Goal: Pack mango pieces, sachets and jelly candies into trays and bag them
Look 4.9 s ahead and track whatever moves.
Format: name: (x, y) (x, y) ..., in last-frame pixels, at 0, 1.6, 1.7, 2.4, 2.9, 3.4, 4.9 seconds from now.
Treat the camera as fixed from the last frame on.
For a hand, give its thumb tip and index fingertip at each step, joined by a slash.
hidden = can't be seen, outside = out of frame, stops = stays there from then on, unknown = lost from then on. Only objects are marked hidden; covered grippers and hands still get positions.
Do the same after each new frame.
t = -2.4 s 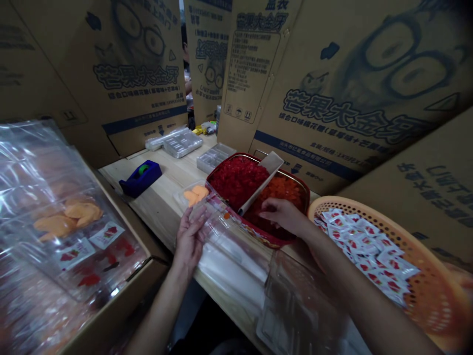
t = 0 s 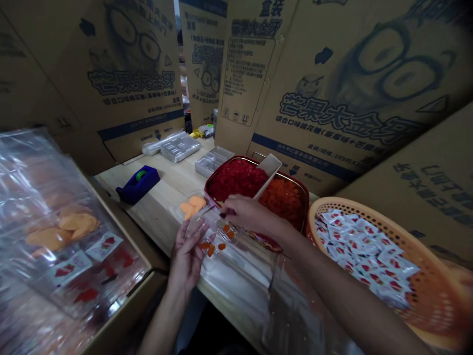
clear compartment tray: (208, 227) (316, 335) (312, 333) (302, 332) (301, 328) (261, 315) (244, 309)
white and red sachet: hidden hidden (288, 304) (281, 309) (280, 311) (245, 303) (229, 298)
white and red sachet: hidden hidden hidden (364, 261) (308, 306) (272, 299) (253, 291)
bunch of orange jelly candies: (217, 243) outside outside outside outside outside (249, 345)
dark red jelly candy: (222, 214) outside outside outside outside (263, 348) (246, 339)
left hand: (200, 232)/(190, 221) (283, 298)/(288, 286) (279, 297)/(285, 284) (274, 305)/(276, 287) (273, 309)/(273, 285) (239, 302)/(241, 281) (223, 299)/(225, 278)

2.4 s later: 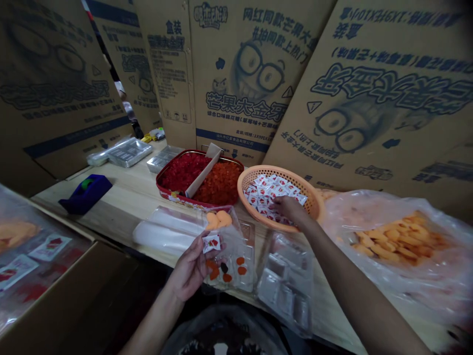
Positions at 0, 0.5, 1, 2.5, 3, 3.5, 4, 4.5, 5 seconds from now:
clear compartment tray: (225, 250) (223, 248) (199, 252) (189, 255) (191, 254) (191, 254) (191, 253) (190, 253) (198, 259)
clear tray lid: (246, 256) (246, 256) (246, 256) (246, 256) (246, 256) (246, 256) (239, 263) (235, 258) (203, 255)
white and red sachet: (211, 243) (210, 243) (187, 248) (177, 251) (179, 250) (179, 251) (180, 251) (177, 249) (187, 251)
white and red sachet: (273, 202) (228, 234) (207, 240) (196, 241) (197, 240) (198, 241) (197, 242) (196, 242) (207, 249)
bunch of orange jelly candies: (226, 270) (226, 269) (203, 273) (193, 275) (194, 274) (195, 274) (195, 274) (192, 273) (198, 280)
dark red jelly candy: (224, 267) (223, 266) (201, 270) (191, 272) (192, 271) (193, 271) (192, 271) (189, 271) (197, 277)
left hand: (204, 240)/(210, 232) (202, 241)/(207, 231) (181, 247)/(186, 236) (170, 251)/(175, 240) (171, 251)/(176, 241) (172, 252)/(177, 241) (172, 251)/(177, 240) (170, 249)/(175, 239) (171, 245)/(187, 237)
right hand: (274, 206)/(275, 209) (235, 230)/(235, 234) (235, 225)/(230, 217) (224, 227)/(233, 223) (225, 225)/(234, 222) (229, 220)/(234, 223) (231, 221)/(232, 223) (227, 216)/(228, 222) (174, 219)/(180, 215)

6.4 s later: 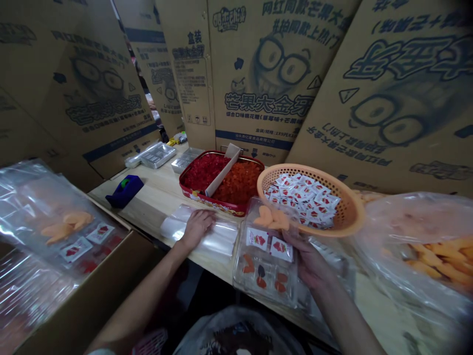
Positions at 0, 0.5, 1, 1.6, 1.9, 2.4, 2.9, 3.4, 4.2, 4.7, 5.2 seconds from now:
clear compartment tray: (268, 252) (286, 243) (303, 187) (296, 186) (293, 184) (296, 182) (292, 186) (280, 195) (281, 203) (262, 212) (251, 211)
clear tray lid: (268, 252) (287, 243) (309, 187) (304, 186) (303, 184) (306, 183) (301, 187) (287, 196) (286, 204) (267, 214) (254, 212)
clear plastic bag: (207, 233) (214, 223) (238, 243) (255, 250) (256, 250) (256, 250) (254, 249) (231, 247) (229, 251) (237, 268) (237, 254)
white and red sachet: (258, 239) (277, 225) (301, 171) (290, 173) (288, 169) (290, 167) (286, 173) (272, 184) (269, 196) (250, 207) (241, 201)
white and red sachet: (281, 248) (303, 240) (318, 193) (304, 195) (300, 194) (302, 193) (299, 198) (290, 205) (290, 213) (275, 219) (264, 213)
bunch of orange jelly candies: (262, 276) (275, 262) (282, 197) (268, 197) (264, 196) (265, 194) (264, 198) (256, 210) (258, 221) (251, 240) (244, 237)
dark red jelly candy: (262, 270) (275, 258) (285, 196) (270, 198) hidden hidden hidden (259, 208) (261, 220) (254, 239) hidden
left hand: (216, 224)/(218, 224) (215, 207)/(215, 201) (236, 234)/(226, 231) (239, 246)/(228, 236) (240, 247)/(230, 241) (239, 247)/(229, 239) (241, 248)/(230, 241) (227, 233)/(218, 230) (221, 229)/(218, 229) (230, 245)/(229, 245) (226, 220)/(230, 222)
right hand: (280, 234)/(277, 230) (305, 224)/(304, 221) (332, 183)/(328, 178) (322, 186)/(322, 181) (324, 185)/(324, 174) (325, 184)/(324, 174) (320, 189)/(320, 182) (304, 195)/(307, 187) (302, 204)/(304, 194) (280, 203)/(278, 195) (266, 196)/(265, 188)

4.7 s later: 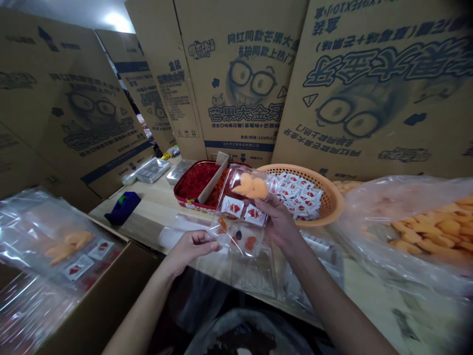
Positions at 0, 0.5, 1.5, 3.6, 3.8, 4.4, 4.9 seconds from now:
clear compartment tray: (243, 210) (235, 211) (228, 261) hidden hidden hidden hidden
clear tray lid: (243, 210) (235, 211) (228, 261) hidden hidden hidden hidden
clear plastic bag: (228, 264) (226, 251) (227, 268) hidden hidden hidden hidden
white and red sachet: (233, 207) (226, 203) (216, 257) hidden hidden hidden hidden
white and red sachet: (254, 215) (246, 211) (240, 261) hidden hidden hidden hidden
clear compartment tray: (313, 273) (313, 273) (313, 273) (316, 282) (321, 282) (330, 283) (330, 281)
bunch of orange jelly candies: (236, 236) (231, 235) (224, 293) hidden hidden hidden hidden
left hand: (219, 244)/(219, 245) (214, 222)/(219, 224) (212, 218)/(216, 217) (215, 259)/(227, 248) (294, 297)/(307, 279) (332, 276)/(319, 256) (346, 286)/(332, 266)
right hand: (256, 200)/(255, 193) (245, 196)/(245, 189) (232, 219)/(232, 215) (320, 241)/(310, 237) (322, 240)/(313, 238) (377, 238)/(365, 226) (424, 235)/(424, 236)

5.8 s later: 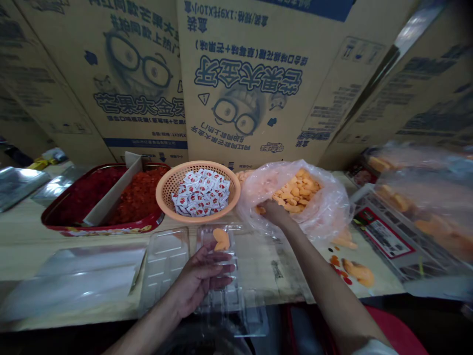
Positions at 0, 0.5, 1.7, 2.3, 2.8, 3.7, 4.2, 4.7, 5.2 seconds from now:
clear compartment tray: (220, 268) (214, 271) (201, 281) (198, 282) (156, 281) (40, 272) (39, 255) (37, 255) (35, 256)
orange mango piece: (221, 239) (209, 239) (187, 246) (184, 246) (143, 246) outside outside outside outside
orange mango piece: (261, 209) (278, 200) hidden (202, 245) (162, 239) (20, 248) (15, 239) stops
bunch of orange jelly candies: hidden hidden hidden hidden hidden (132, 217) (68, 236) (36, 259) (25, 268)
left hand: (222, 266)/(217, 244) (210, 270)/(206, 244) (194, 279)/(189, 252) (191, 279)/(186, 251) (143, 284)/(142, 256) (10, 290)/outside (20, 273)/(5, 259) (26, 270)/(14, 256) (24, 269)/(13, 256)
right hand: (265, 210)/(260, 206) (274, 201)/(276, 201) (199, 246)/(193, 244) (194, 245)/(198, 242) (233, 232)/(231, 232) (136, 220)/(132, 222) (72, 236)/(63, 242) (41, 259)/(27, 269) (28, 263)/(26, 266)

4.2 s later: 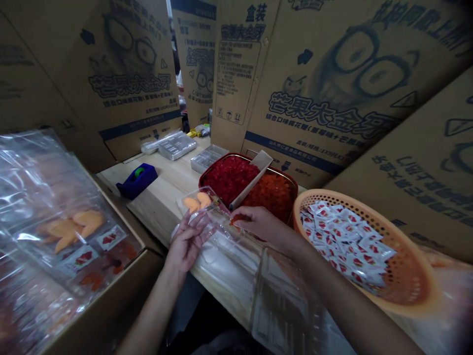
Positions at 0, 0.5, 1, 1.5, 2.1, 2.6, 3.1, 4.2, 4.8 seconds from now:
clear compartment tray: (212, 221) (208, 218) (207, 218) (207, 221) (210, 225) (213, 233) (217, 241) (207, 227) (207, 228)
orange mango piece: (192, 204) (193, 203) (191, 204) (191, 205) (193, 207) (200, 212) (207, 218) (188, 208) (188, 211)
orange mango piece: (204, 199) (204, 199) (202, 199) (202, 200) (205, 202) (212, 208) (221, 215) (200, 203) (201, 205)
bunch of orange jelly candies: (236, 221) (220, 230) (213, 233) (217, 235) (219, 239) (222, 245) (226, 252) (212, 240) (212, 244)
right hand: (239, 223)/(231, 223) (223, 233)/(214, 235) (217, 231)/(213, 230) (229, 223)/(226, 222) (230, 224)/(229, 228) outside outside (217, 196)/(216, 198) (228, 189)/(231, 186)

